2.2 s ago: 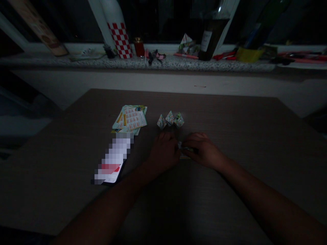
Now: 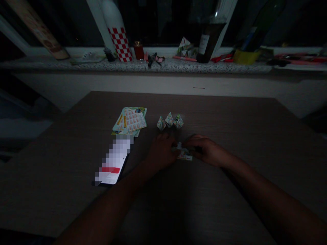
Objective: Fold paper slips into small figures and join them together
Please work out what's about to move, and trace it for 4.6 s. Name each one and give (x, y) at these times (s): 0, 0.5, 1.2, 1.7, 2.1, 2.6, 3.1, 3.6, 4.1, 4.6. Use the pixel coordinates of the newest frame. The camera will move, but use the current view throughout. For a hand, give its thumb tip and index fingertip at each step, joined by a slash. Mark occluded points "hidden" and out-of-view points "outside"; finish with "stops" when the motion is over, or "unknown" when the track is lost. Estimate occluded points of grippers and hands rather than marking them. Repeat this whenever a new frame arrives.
folded printed paper slip: (182, 152) (181, 152) (183, 152) (182, 148) (182, 148) (178, 146) (180, 147) (182, 146) (187, 142) (191, 144)
left hand: (178, 151)/(176, 146) (179, 152)/(176, 144) (181, 152)/(179, 144) (185, 149)/(184, 147) (186, 149)/(185, 145) (184, 145)/(183, 142) (185, 149)/(184, 145) (185, 148)/(183, 145) (184, 145)/(181, 148) (184, 146)/(183, 152)
right hand: (190, 153)/(182, 148) (191, 153)/(182, 144) (184, 154)/(181, 143) (187, 146)/(188, 134) (192, 139)/(190, 132) (190, 143)/(186, 138) (190, 144)/(193, 151) (199, 137)/(199, 152) (192, 140)/(193, 144) (189, 147)/(187, 146)

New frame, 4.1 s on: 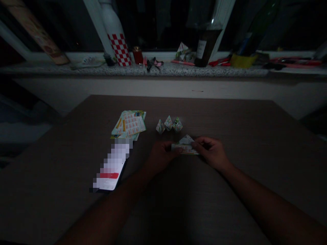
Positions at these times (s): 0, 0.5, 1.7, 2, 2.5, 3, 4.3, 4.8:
left hand: (184, 149)/(180, 152) (183, 150)/(182, 156) (179, 147)/(179, 144) (180, 147)/(181, 149) (182, 147)/(179, 154) (182, 146)/(176, 157) (180, 149)/(178, 155) (168, 149)/(175, 144)
right hand: (191, 144)/(192, 147) (188, 150)/(186, 150) (190, 148)/(188, 148) (189, 148)/(187, 149) (188, 150)/(186, 151) (188, 150)/(186, 151) (192, 145)/(190, 144) (190, 142)/(185, 137)

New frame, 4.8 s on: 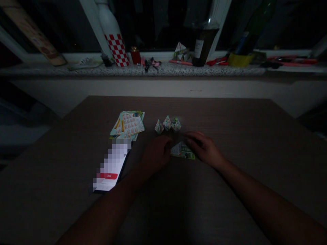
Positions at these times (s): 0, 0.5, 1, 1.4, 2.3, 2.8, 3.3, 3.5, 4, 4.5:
folded printed paper slip: (182, 151) (181, 151) (180, 151) (180, 149) (180, 149) (182, 150) (184, 144) (183, 145) (184, 147) (184, 151)
left hand: (167, 149)/(174, 144) (176, 160)/(176, 151) (177, 159)/(177, 157) (178, 153)/(179, 152) (177, 149)/(179, 149) (179, 151)/(179, 152) (181, 145)/(180, 149) (182, 147)/(183, 152) (182, 148)/(182, 152) (181, 147)/(179, 153)
right hand: (189, 141)/(184, 137) (186, 160)/(184, 151) (186, 159)/(183, 157) (185, 153)/(181, 153) (185, 150)/(178, 147) (184, 150)/(185, 148) (189, 143)/(197, 141) (188, 145)/(196, 144) (185, 148)/(190, 140) (182, 151)/(193, 147)

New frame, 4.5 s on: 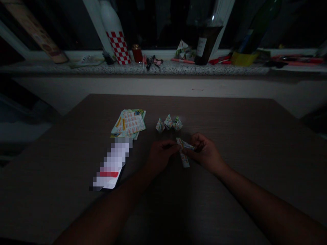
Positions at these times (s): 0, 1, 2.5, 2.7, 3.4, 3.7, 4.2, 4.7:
folded printed paper slip: (184, 150) (185, 152) (189, 143) (190, 142) (191, 141) (191, 139) (189, 138) (193, 141)
left hand: (182, 146)/(180, 152) (176, 142)/(175, 146) (187, 157)/(186, 162) (186, 157)/(185, 159) (186, 153)/(186, 152) (187, 156)/(186, 153) (180, 146)/(181, 146) (185, 151)/(184, 151)
right hand: (183, 151)/(194, 147) (183, 153)/(194, 148) (190, 143)/(205, 147) (191, 142)/(205, 146) (190, 141)/(205, 145) (190, 141)/(204, 146) (196, 138)/(197, 145) (185, 148)/(186, 155)

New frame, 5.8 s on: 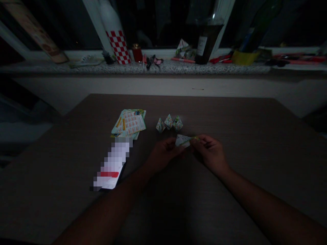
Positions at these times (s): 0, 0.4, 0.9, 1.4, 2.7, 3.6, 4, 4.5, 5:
folded printed paper slip: (184, 142) (177, 144) (174, 142) (176, 143) (183, 137) (181, 137) (181, 141) (182, 144) (183, 145)
left hand: (185, 148)/(186, 146) (179, 144)/(177, 133) (167, 131)/(178, 139) (174, 138)/(171, 149) (174, 140)/(174, 146) (175, 141)/(173, 138) (176, 144)/(176, 141) (178, 148)/(177, 150) (183, 156)/(183, 155)
right hand: (192, 141)/(192, 143) (186, 149)/(182, 145) (186, 152)/(185, 156) (185, 149)/(185, 153) (192, 141)/(193, 144) (191, 143)/(188, 140) (191, 143)/(188, 142) (189, 147)/(185, 142) (188, 154)/(180, 145)

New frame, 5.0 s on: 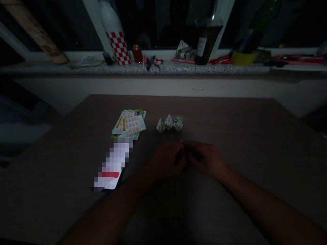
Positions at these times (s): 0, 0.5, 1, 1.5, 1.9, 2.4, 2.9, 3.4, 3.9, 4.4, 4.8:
folded printed paper slip: (183, 145) (184, 143) (182, 144) (181, 147) (182, 148) (183, 156) (184, 158) (183, 158) (183, 155) stops
left hand: (183, 156)/(183, 155) (181, 152)/(180, 148) (181, 144)/(181, 147) (182, 149)/(184, 150) (182, 150)/(184, 149) (183, 153)/(186, 152) (184, 154)/(185, 155) (183, 150)/(183, 155) (183, 149)/(184, 149) stops
right hand: (189, 154)/(181, 145) (190, 151)/(185, 139) (190, 145)/(189, 139) (189, 149)/(186, 145) (189, 149)/(187, 148) (188, 152)/(188, 153) (187, 154)/(187, 155) (186, 153)/(186, 151) stops

